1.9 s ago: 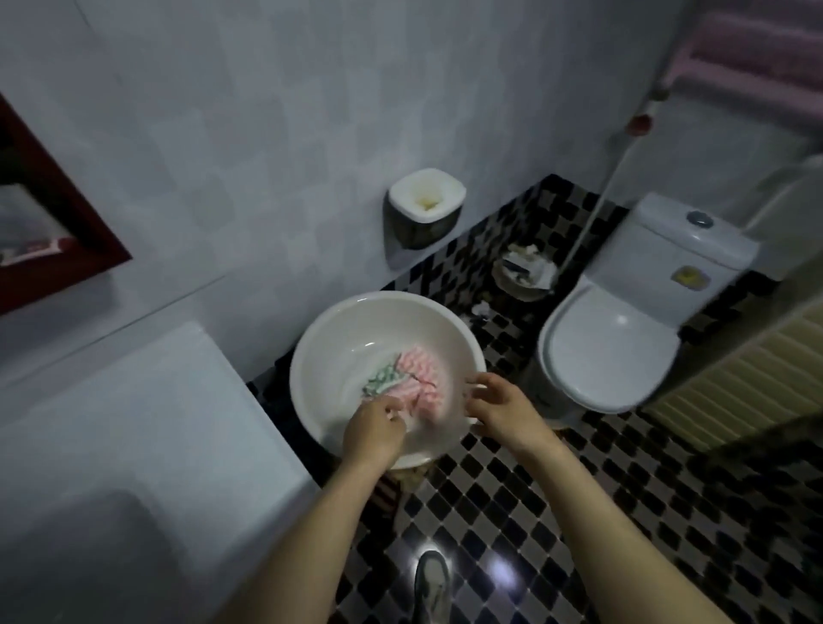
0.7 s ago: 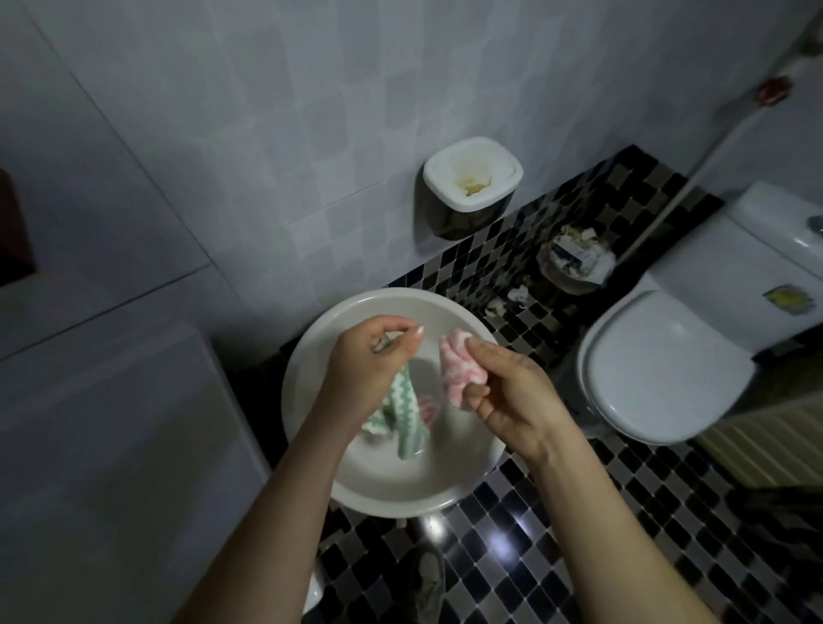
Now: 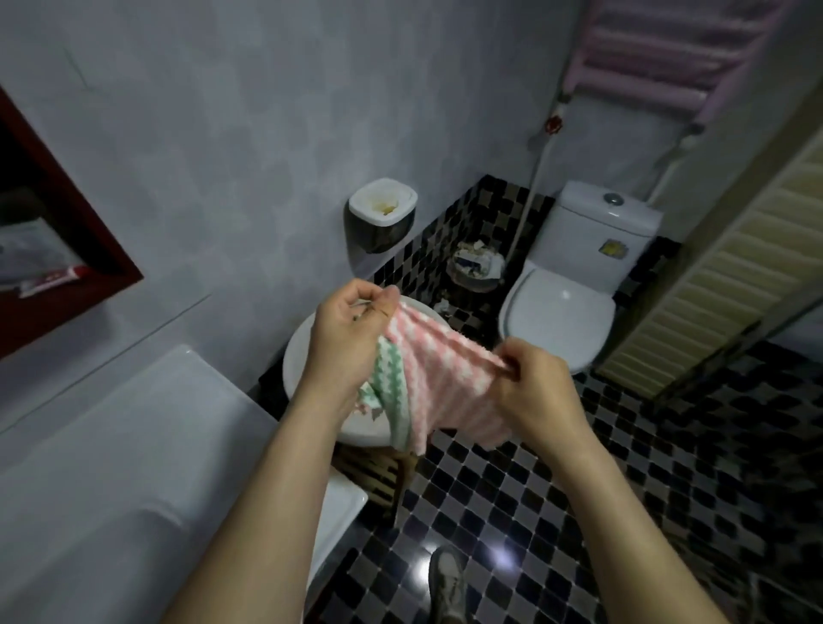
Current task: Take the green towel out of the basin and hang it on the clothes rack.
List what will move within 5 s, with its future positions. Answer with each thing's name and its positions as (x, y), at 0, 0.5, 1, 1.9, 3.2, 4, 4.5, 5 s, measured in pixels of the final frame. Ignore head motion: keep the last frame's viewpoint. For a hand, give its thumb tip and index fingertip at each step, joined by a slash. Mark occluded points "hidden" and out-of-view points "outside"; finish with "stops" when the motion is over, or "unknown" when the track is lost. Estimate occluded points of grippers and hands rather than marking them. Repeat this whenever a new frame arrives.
green and white striped towel: (388, 390) (548, 505) outside hidden hidden outside outside outside
pink and white striped towel: (447, 383) outside outside hidden hidden hidden hidden hidden
left hand: (396, 285)/(396, 308) (566, 471)/(582, 438) outside unknown
right hand: (489, 371)/(477, 373) (657, 620)/(650, 580) outside unknown

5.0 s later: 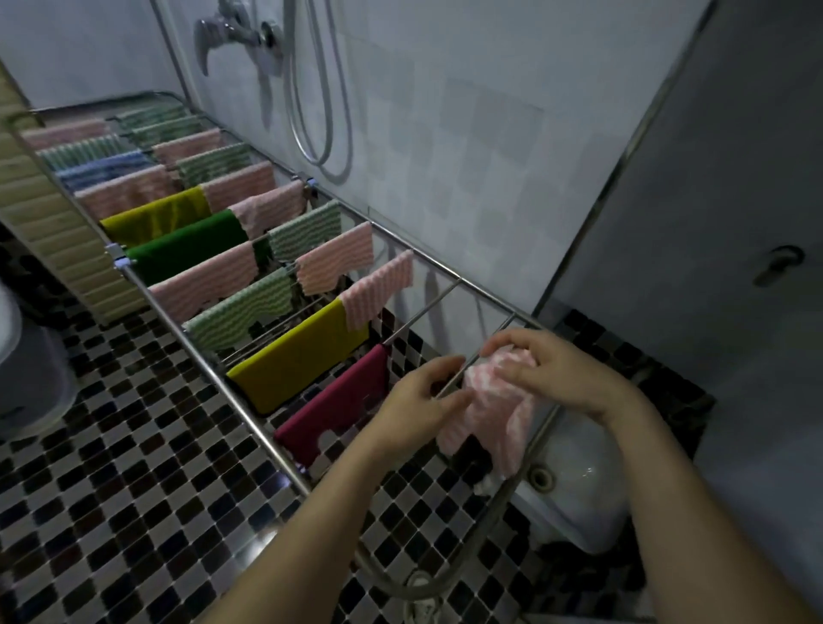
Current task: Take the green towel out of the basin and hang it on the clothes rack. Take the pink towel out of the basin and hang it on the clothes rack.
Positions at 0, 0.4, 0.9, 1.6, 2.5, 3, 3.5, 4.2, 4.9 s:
pink and white striped towel: (492, 409) (513, 389) (494, 353) (477, 350) (487, 351) (479, 359) (454, 361) stops
left hand: (474, 388)/(472, 359) (500, 374)/(494, 369) (458, 338)/(457, 339) (443, 347)/(439, 327) (468, 363)/(463, 367) (448, 361)/(446, 367) (216, 403)/(218, 438) outside outside
right hand: (491, 365)/(479, 358) (536, 332)/(532, 333) (516, 304)/(517, 302) (506, 307)/(497, 289) (509, 321)/(506, 317) (506, 316)/(495, 309) (283, 336)/(273, 342) outside outside

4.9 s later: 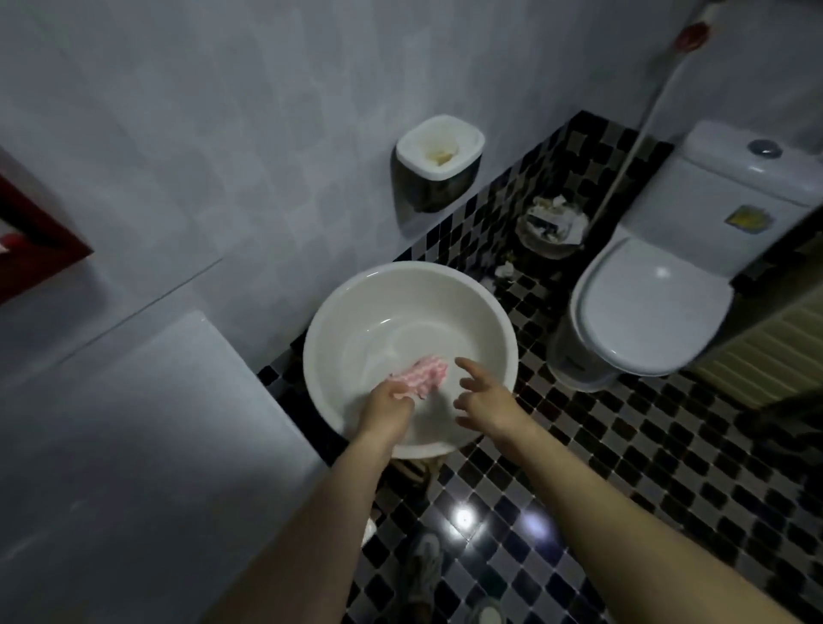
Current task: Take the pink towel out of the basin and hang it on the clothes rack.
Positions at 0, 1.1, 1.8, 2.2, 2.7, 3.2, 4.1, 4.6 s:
pink and white striped towel: (420, 377) (461, 385) outside outside hidden hidden hidden hidden
left hand: (402, 401)/(407, 384) (487, 320)/(505, 284) outside unknown
right hand: (460, 402)/(454, 357) (475, 316)/(446, 345) outside unknown

